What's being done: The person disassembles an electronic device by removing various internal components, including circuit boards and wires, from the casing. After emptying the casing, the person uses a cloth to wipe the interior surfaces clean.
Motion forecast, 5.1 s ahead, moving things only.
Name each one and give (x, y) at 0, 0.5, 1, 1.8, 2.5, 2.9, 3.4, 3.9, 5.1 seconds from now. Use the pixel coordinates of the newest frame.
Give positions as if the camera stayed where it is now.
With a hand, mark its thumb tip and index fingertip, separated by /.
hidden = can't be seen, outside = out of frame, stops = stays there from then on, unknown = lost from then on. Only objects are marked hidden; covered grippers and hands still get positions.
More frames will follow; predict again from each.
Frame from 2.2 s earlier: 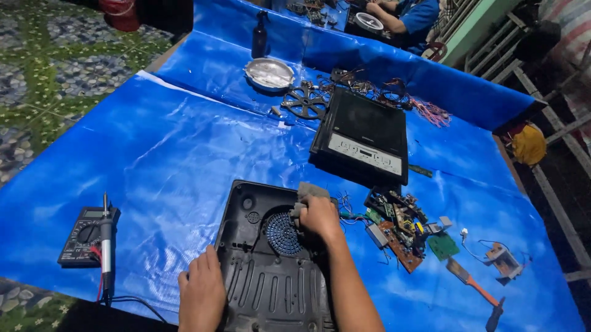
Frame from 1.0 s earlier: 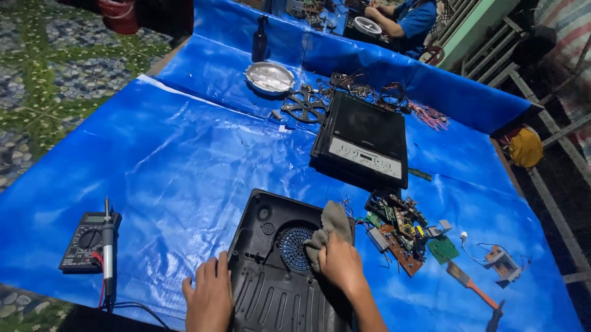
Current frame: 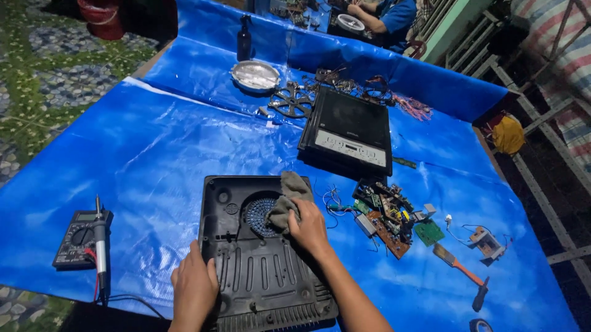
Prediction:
grey cloth: (289, 197) (284, 189) (285, 197) (334, 233) (334, 233) (334, 233) (344, 225) (326, 188) (294, 181)
small round motor with wires: hidden hidden (292, 259) (292, 259) (344, 210) (344, 209) (335, 212) stops
right hand: (291, 212)/(291, 199) (288, 201)/(287, 194) (288, 226)/(290, 206) (291, 268)/(290, 249) (339, 229)/(343, 217) (346, 227)/(353, 211) (383, 231)/(384, 220) (353, 197)/(353, 186) (295, 209)/(288, 199)

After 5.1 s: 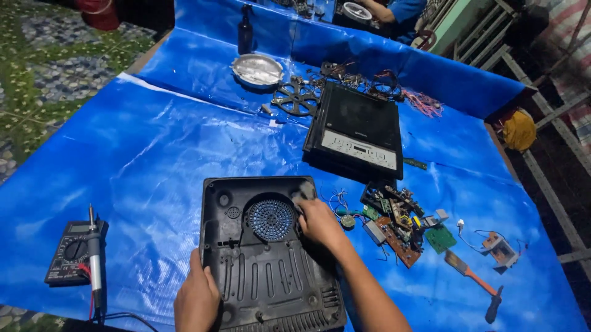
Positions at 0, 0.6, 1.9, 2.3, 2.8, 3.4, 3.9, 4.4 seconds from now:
black plastic casing: (269, 255) (269, 257) (257, 255) (256, 267) (247, 259) (253, 257) stops
grey cloth: (304, 196) (337, 286) (315, 238) (275, 211) (197, 218) (214, 214) (230, 212) (245, 205)
left hand: (208, 268)/(197, 250) (209, 270)/(198, 248) (172, 274)/(155, 268) (194, 274)/(170, 266) (175, 284)/(169, 283) (186, 278)/(185, 270) stops
right hand: (302, 216)/(294, 205) (298, 284)/(299, 288) (334, 233)/(325, 210) (292, 202)/(279, 187) (219, 220)/(221, 206) (238, 216)/(240, 206) (264, 209)/(251, 200) (278, 201)/(268, 195)

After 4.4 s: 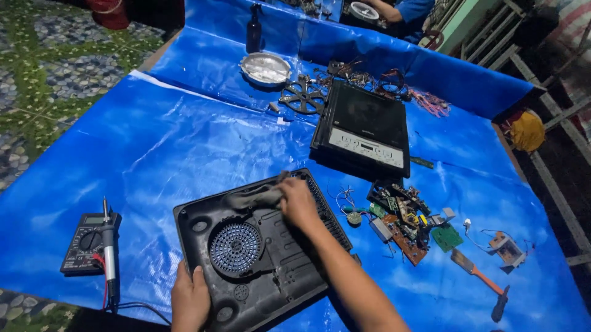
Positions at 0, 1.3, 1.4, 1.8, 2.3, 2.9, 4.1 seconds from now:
black plastic casing: (261, 249) (264, 245) (264, 245) (266, 243) (267, 245) (268, 246) (246, 234)
grey cloth: (256, 197) (290, 196) (287, 200) (276, 225) (300, 211) (305, 225) (374, 232)
left hand: (196, 269)/(196, 261) (202, 268)/(197, 261) (202, 267)/(197, 260) (202, 266)/(200, 259) (203, 267)/(203, 260) (203, 267)/(205, 260) (183, 269)/(179, 257)
right hand: (286, 196)/(276, 191) (313, 215)/(310, 203) (301, 228)/(297, 218) (283, 260)/(285, 249) (320, 238)/(316, 229) (324, 244)/(324, 236) (373, 256)/(378, 240)

